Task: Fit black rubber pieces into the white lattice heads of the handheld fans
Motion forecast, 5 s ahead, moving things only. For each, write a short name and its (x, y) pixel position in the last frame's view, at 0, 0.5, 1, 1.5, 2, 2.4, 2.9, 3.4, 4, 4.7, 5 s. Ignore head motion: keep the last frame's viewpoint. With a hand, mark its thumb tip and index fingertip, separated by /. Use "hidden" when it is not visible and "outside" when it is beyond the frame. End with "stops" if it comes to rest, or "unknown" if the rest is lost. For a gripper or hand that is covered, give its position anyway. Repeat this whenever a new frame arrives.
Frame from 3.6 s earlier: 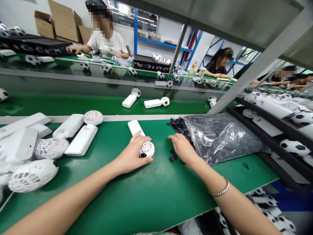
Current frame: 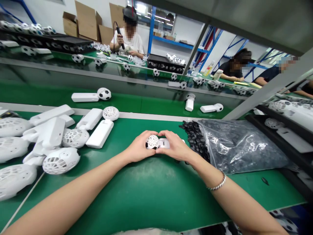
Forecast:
white handheld fan with lattice head: (161, 143) (168, 107) (245, 120) stops
white handheld fan with lattice head: (103, 127) (107, 124) (135, 141) (149, 152) (151, 151) (152, 150) (147, 150) (151, 145) (153, 144) stops
small black rubber piece: hidden hidden hidden hidden (169, 157) (165, 155) (162, 155) (157, 156) (156, 155) hidden hidden
small black rubber piece: hidden hidden hidden hidden hidden hidden (190, 156) (190, 161) (177, 157) (166, 162) (166, 159)
left hand: (155, 150)/(158, 134) (123, 119)/(109, 103) (156, 145)/(154, 124) (170, 158)/(165, 133) (165, 160)/(163, 137) (166, 156)/(165, 139) (157, 153)/(164, 141) (152, 150)/(168, 143) (152, 154)/(168, 145) (167, 167)/(167, 144) (168, 164)/(168, 146)
right hand: (158, 151)/(159, 136) (173, 110)/(174, 104) (181, 164)/(176, 160) (180, 157)/(175, 155) (173, 158)/(170, 156) (169, 156)/(172, 154) (192, 157)/(191, 156) (189, 163)/(189, 162) (182, 158)/(175, 155) (169, 162)/(169, 162) (168, 160)/(174, 155)

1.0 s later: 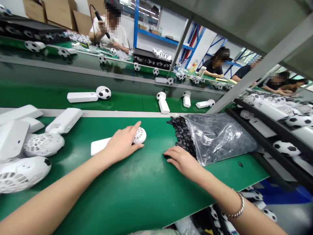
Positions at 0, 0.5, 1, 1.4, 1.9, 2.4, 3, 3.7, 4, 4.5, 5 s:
white handheld fan with lattice head: (120, 142) (136, 152) (138, 151) (139, 150) (134, 150) (138, 145) (140, 143) (139, 142) (140, 142) (140, 144) (147, 142)
small black rubber piece: hidden hidden (156, 154) (152, 153) (150, 153) (145, 155) (144, 154) hidden hidden hidden hidden
small black rubber piece: hidden hidden hidden hidden (178, 151) (178, 156) (164, 154) (154, 160) (153, 158) (153, 158) hidden
left hand: (143, 144)/(141, 122) (158, 155)/(153, 131) (153, 158)/(150, 134) (154, 154)/(152, 137) (145, 152)/(151, 139) (140, 149)/(155, 140) (139, 154)/(155, 142) (155, 165)/(155, 142) (155, 162)/(155, 144) (155, 162)/(155, 142) (158, 165)/(158, 145)
right hand: (169, 160)/(164, 156) (168, 153)/(163, 152) (160, 155)/(157, 154) (156, 153)/(159, 151) (180, 152)/(178, 151) (177, 158)/(177, 157) (169, 154)/(163, 152) (156, 160)/(156, 160) (155, 158)/(161, 152) (167, 152)/(168, 149) (174, 152)/(171, 149)

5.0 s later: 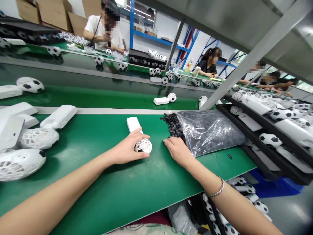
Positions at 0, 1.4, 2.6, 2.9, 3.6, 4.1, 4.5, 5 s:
white handheld fan with lattice head: (138, 136) (137, 127) (139, 130) (139, 130) (142, 131) (142, 131) (144, 133) (142, 134)
small black rubber piece: hidden (143, 137) (138, 144) (138, 145) (133, 142) (130, 140) (129, 139) (126, 139)
small black rubber piece: hidden hidden hidden hidden hidden (170, 138) (170, 137) (143, 134)
left hand: (148, 155)/(149, 139) (144, 139)/(141, 140) (142, 148)/(145, 133) (141, 147)/(145, 132) (137, 144)/(142, 131) (136, 144)/(140, 129) (133, 144)/(140, 129) (130, 144)/(138, 129)
right hand: (166, 145)/(163, 143) (143, 138)/(144, 138) (141, 143)/(140, 133) (140, 144)/(141, 132) (169, 139)/(168, 139) (171, 139)/(169, 138) (170, 139)/(168, 137) (145, 136)/(139, 134)

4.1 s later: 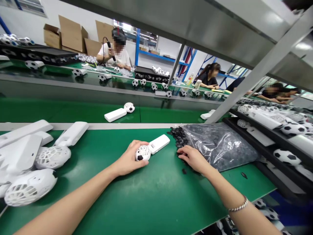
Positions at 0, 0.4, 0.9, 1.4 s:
small black rubber piece: (179, 154) (179, 153) (154, 152) (150, 157)
right hand: (180, 155)/(177, 154) (179, 156)/(177, 154) (155, 154)/(150, 152) (151, 158)/(151, 158)

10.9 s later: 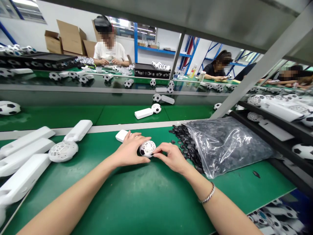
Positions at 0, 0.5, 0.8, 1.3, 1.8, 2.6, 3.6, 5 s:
white handheld fan with lattice head: (137, 143) (137, 144) (144, 140) (146, 138) (148, 141) (147, 140) (155, 142) (157, 144)
small black rubber piece: hidden hidden hidden (158, 147) (153, 155) (151, 156) hidden hidden
small black rubber piece: hidden hidden hidden hidden hidden hidden (161, 149) (152, 154)
left hand: (148, 161)/(151, 139) (152, 158)/(152, 142) (152, 158)/(157, 143) (145, 155)/(154, 144) stops
right hand: (154, 154)/(153, 155) (156, 148)/(160, 144) (173, 142)/(172, 142) (160, 148)/(158, 145) (155, 156)/(151, 156) (152, 156)/(156, 154) (163, 150)/(158, 149) (154, 152)/(154, 153)

